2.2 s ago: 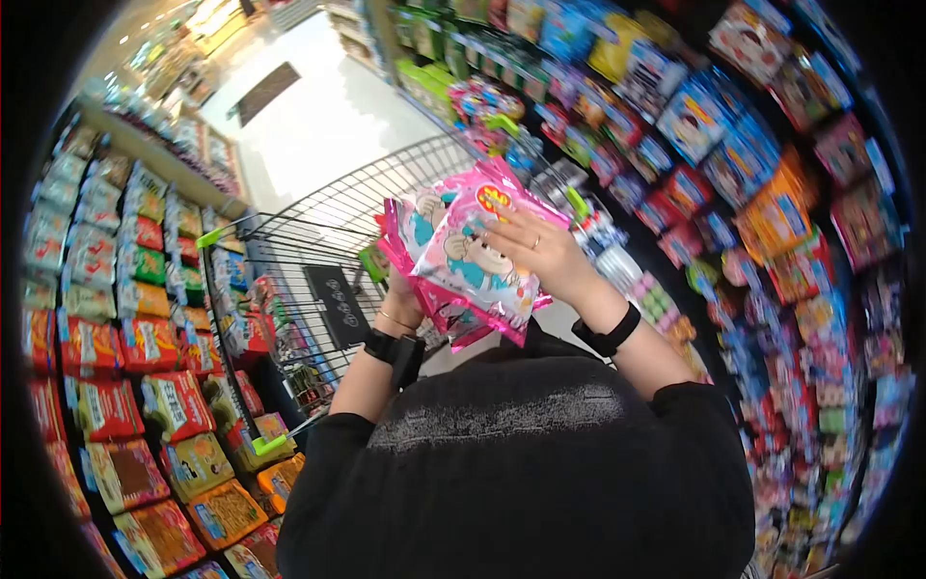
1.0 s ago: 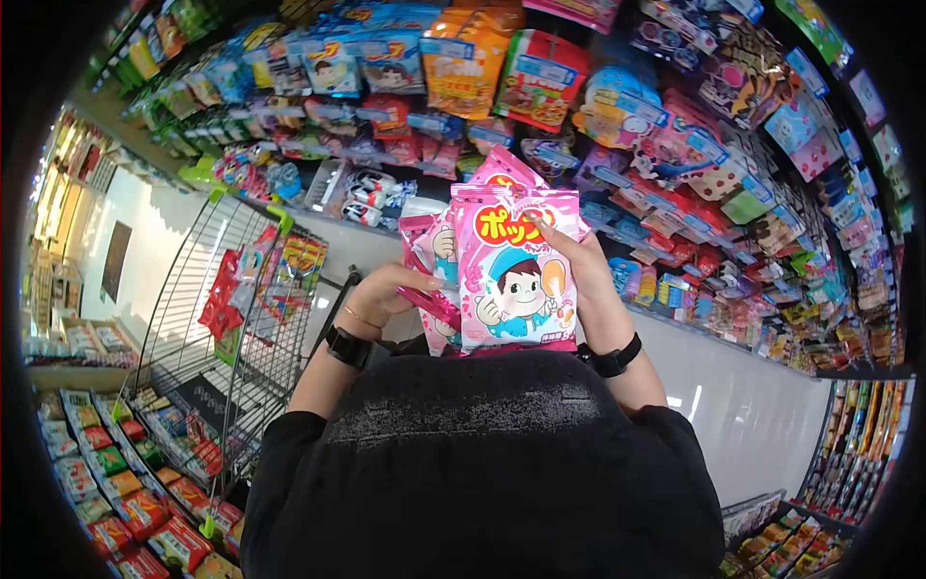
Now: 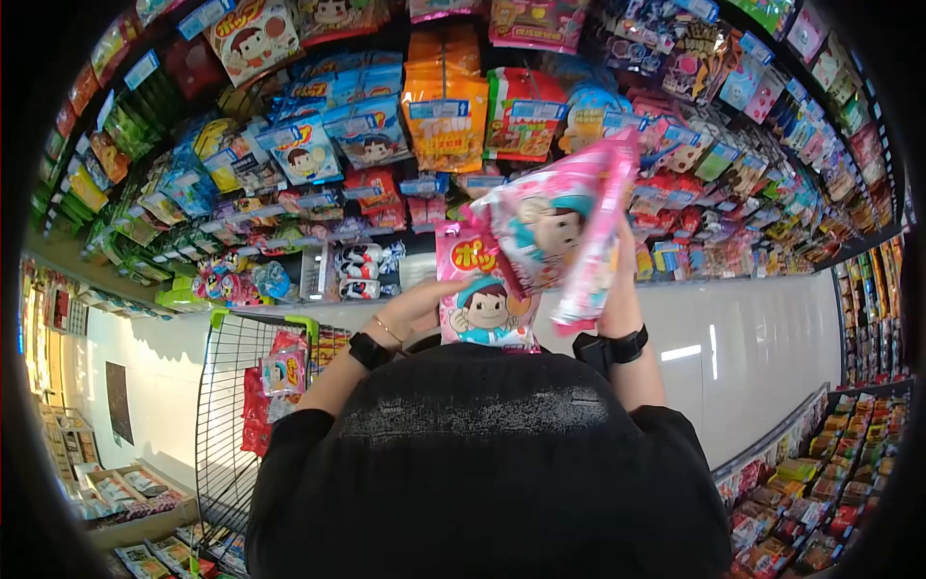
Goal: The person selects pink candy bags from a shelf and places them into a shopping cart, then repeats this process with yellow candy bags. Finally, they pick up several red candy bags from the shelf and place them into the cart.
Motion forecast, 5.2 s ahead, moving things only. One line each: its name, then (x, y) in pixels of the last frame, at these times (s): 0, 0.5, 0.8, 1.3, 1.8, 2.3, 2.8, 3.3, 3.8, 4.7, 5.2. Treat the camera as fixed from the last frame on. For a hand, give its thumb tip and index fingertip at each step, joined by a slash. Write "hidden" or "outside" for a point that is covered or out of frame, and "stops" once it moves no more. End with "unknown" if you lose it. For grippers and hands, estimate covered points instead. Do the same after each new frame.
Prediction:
pink candy bag: (596, 239) (469, 284) (422, 273) (419, 199) outside outside outside outside outside outside outside
pink candy bag: hidden hidden hidden (378, 259) (383, 203) (419, 181) (419, 183) (388, 191) (363, 208) (323, 236) (341, 221)
left hand: (465, 279)/(486, 280) (403, 255)/(437, 268) (372, 310)/(395, 290) (368, 283)/(384, 276) (369, 244)/(385, 232) (414, 202)/(425, 190) (411, 228)/(421, 213) (375, 231)/(391, 214) (346, 237)/(364, 219) (307, 270)/(325, 248) (322, 239)/(340, 240)
right hand: (609, 208)/(574, 202) (499, 231)/(494, 221) (452, 216)/(457, 209) (429, 157)/(427, 144) outside outside outside outside outside outside (372, 182)/(380, 172)

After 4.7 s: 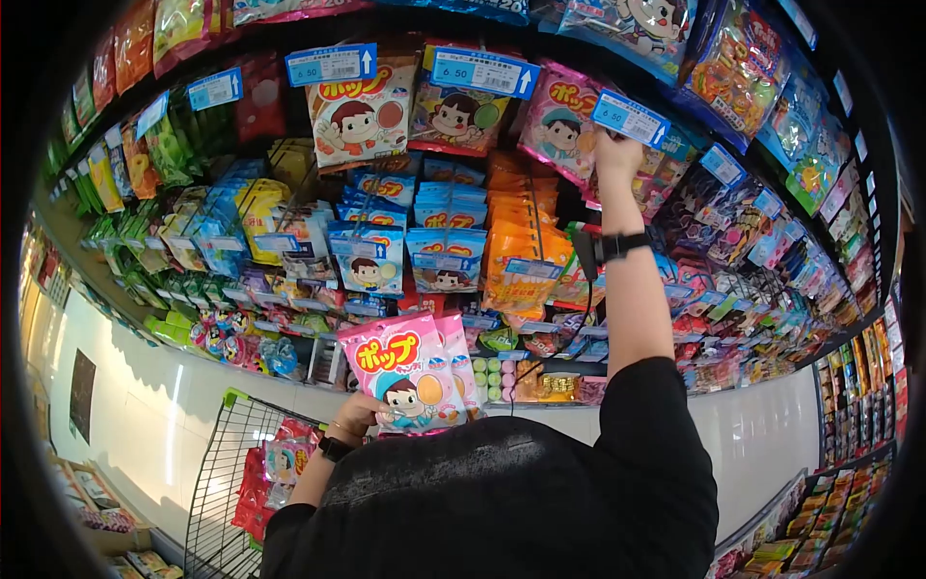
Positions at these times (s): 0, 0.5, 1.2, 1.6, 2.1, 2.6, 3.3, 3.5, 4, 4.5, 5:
pink candy bag: (401, 375) (432, 370) (480, 350) (605, 197) (577, 166) (567, 159) (581, 157) (582, 159) (591, 166) (585, 161) (588, 152)
pink candy bag: hidden hidden hidden (451, 360) (470, 358) (482, 361) (463, 360) (453, 362) (422, 372) (395, 381) (378, 387)
left hand: (383, 409)/(401, 388) (407, 385)/(419, 383) (426, 386)/(442, 381) (439, 379)/(451, 369) (464, 381)/(474, 371) (481, 383)/(488, 372) (460, 384)/(472, 374) (447, 386)/(459, 375) (414, 394)/(427, 385) (384, 403)/(396, 391) (362, 405)/(381, 398)
right hand: (593, 128)/(615, 115) (475, 343)/(477, 328) (509, 332)/(501, 318) (643, 178)/(633, 168) (618, 139)/(609, 132) (616, 133)/(604, 127) (629, 134)/(619, 127) (629, 134)/(621, 127) (634, 141)/(628, 133) (633, 138)/(627, 126) (626, 128)/(627, 123)

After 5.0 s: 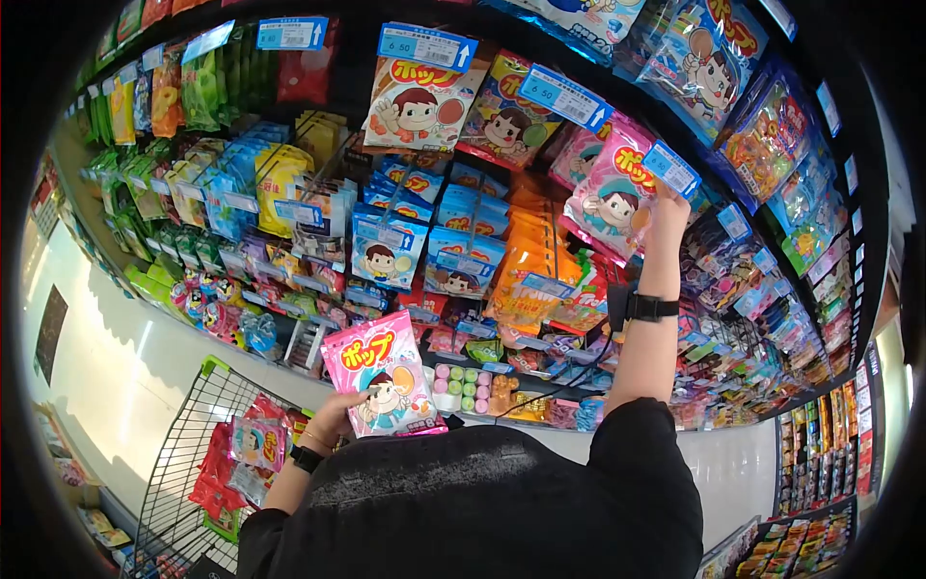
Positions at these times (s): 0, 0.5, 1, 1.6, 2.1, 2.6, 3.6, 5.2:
pink candy bag: (619, 188) (604, 167) (605, 163) (605, 163) (605, 167) (604, 166) (607, 168) (627, 172)
pink candy bag: (379, 378) (375, 379) (362, 360) (518, 368) (654, 381) (676, 364) (654, 349) (582, 293)
pink candy bag: hidden hidden hidden (472, 345) (620, 369) (647, 355) (625, 333) (524, 294)
left hand: (362, 394)/(379, 390) (359, 397)/(375, 393) (349, 375)/(360, 366) (502, 363)/(505, 339) (568, 190)/(552, 182) (563, 192)/(557, 195) (576, 169)/(567, 173) (542, 343)/(541, 303)
right hand: (659, 174)/(659, 170) (634, 140)/(650, 135) (569, 287)/(576, 275) (531, 369)/(527, 351) (663, 379)/(661, 353) (686, 367)/(682, 344) (665, 354)/(666, 333) (634, 264)/(622, 259)

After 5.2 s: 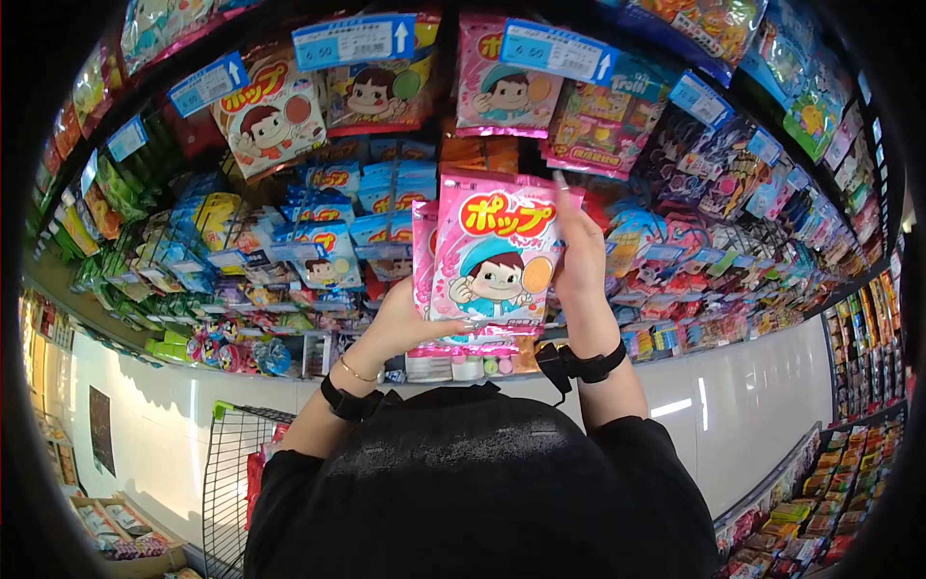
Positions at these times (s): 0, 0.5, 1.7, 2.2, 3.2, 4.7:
pink candy bag: (499, 255) (547, 146) (526, 109) (510, 86) (499, 86) hidden
pink candy bag: (431, 275) (472, 259) (365, 293) (335, 303) (429, 265) (539, 114)
left hand: (465, 328)/(459, 278) (480, 304)/(463, 258) (381, 345)/(356, 298) (347, 352)/(327, 305) (424, 319)/(415, 261) (490, 65)/(486, 53)
right hand: (561, 197)/(544, 195) (596, 86)/(580, 85) (570, 65)/(568, 62) (557, 51)/(560, 47) (542, 98)/(533, 105) (553, 68)/(532, 77)

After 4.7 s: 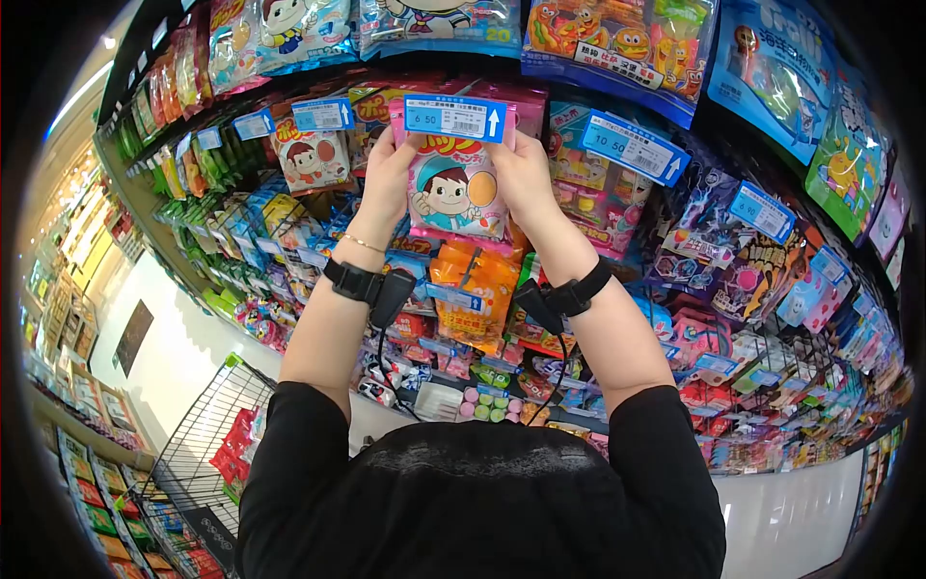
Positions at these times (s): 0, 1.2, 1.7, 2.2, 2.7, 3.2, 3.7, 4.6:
pink candy bag: (453, 174) (466, 172) (483, 167) (499, 143) stops
pink candy bag: (268, 429) (268, 429) (268, 429) (268, 429) (268, 429) (268, 429) (273, 433) (213, 438)
left hand: (417, 131)/(426, 120) (435, 130)/(438, 122) (440, 166)/(439, 156) (270, 485)/(271, 478) (223, 555)/(223, 556) (226, 553)/(227, 556) (229, 554)/(231, 555) (215, 515)/(211, 501)
right hand: (483, 130)/(475, 141) (501, 122)/(507, 136) (508, 205)/(528, 193) (449, 362)/(451, 351) (122, 408)/(117, 413) (243, 430)/(238, 420) (261, 431)/(251, 424) (210, 461)/(214, 443)

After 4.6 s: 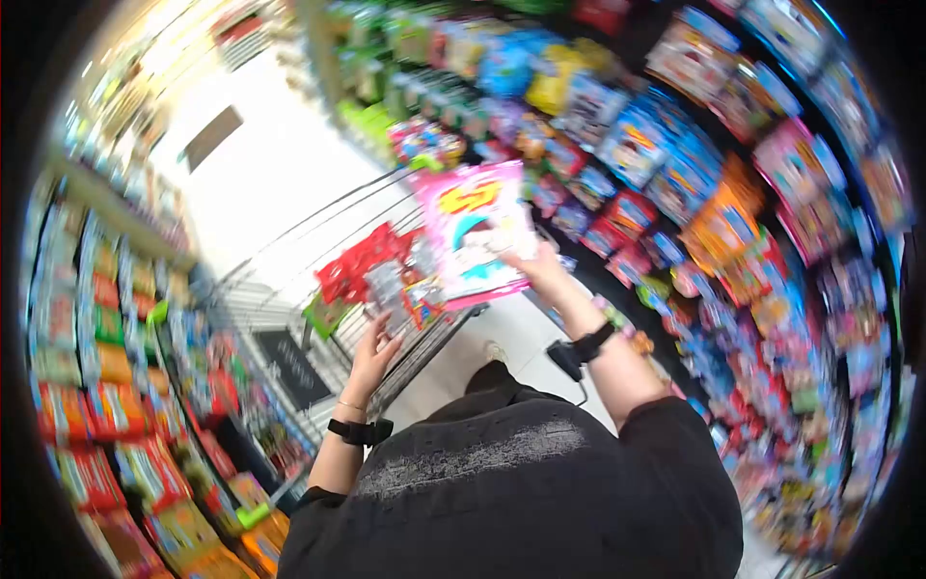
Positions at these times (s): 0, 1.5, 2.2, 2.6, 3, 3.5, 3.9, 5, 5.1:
pink candy bag: (475, 234) (788, 218) (801, 176) (801, 176) (800, 172) (802, 175) (800, 176) (790, 172) (790, 172)
left hand: (397, 338)/(391, 318) (806, 186)/(805, 184) (807, 145)/(803, 142) (809, 148)/(803, 145) (806, 140)/(797, 139) (811, 144)/(803, 142) (807, 141)/(797, 141) (763, 169)/(762, 161) (727, 176)/(727, 168)
right hand: (500, 259)/(498, 240) (819, 216)/(815, 207) (827, 185)/(826, 177) (827, 184)/(827, 179) (826, 179)/(827, 175) (828, 181)/(829, 175) (829, 179)/(829, 174) (785, 248)/(792, 241) (770, 268)/(775, 259)

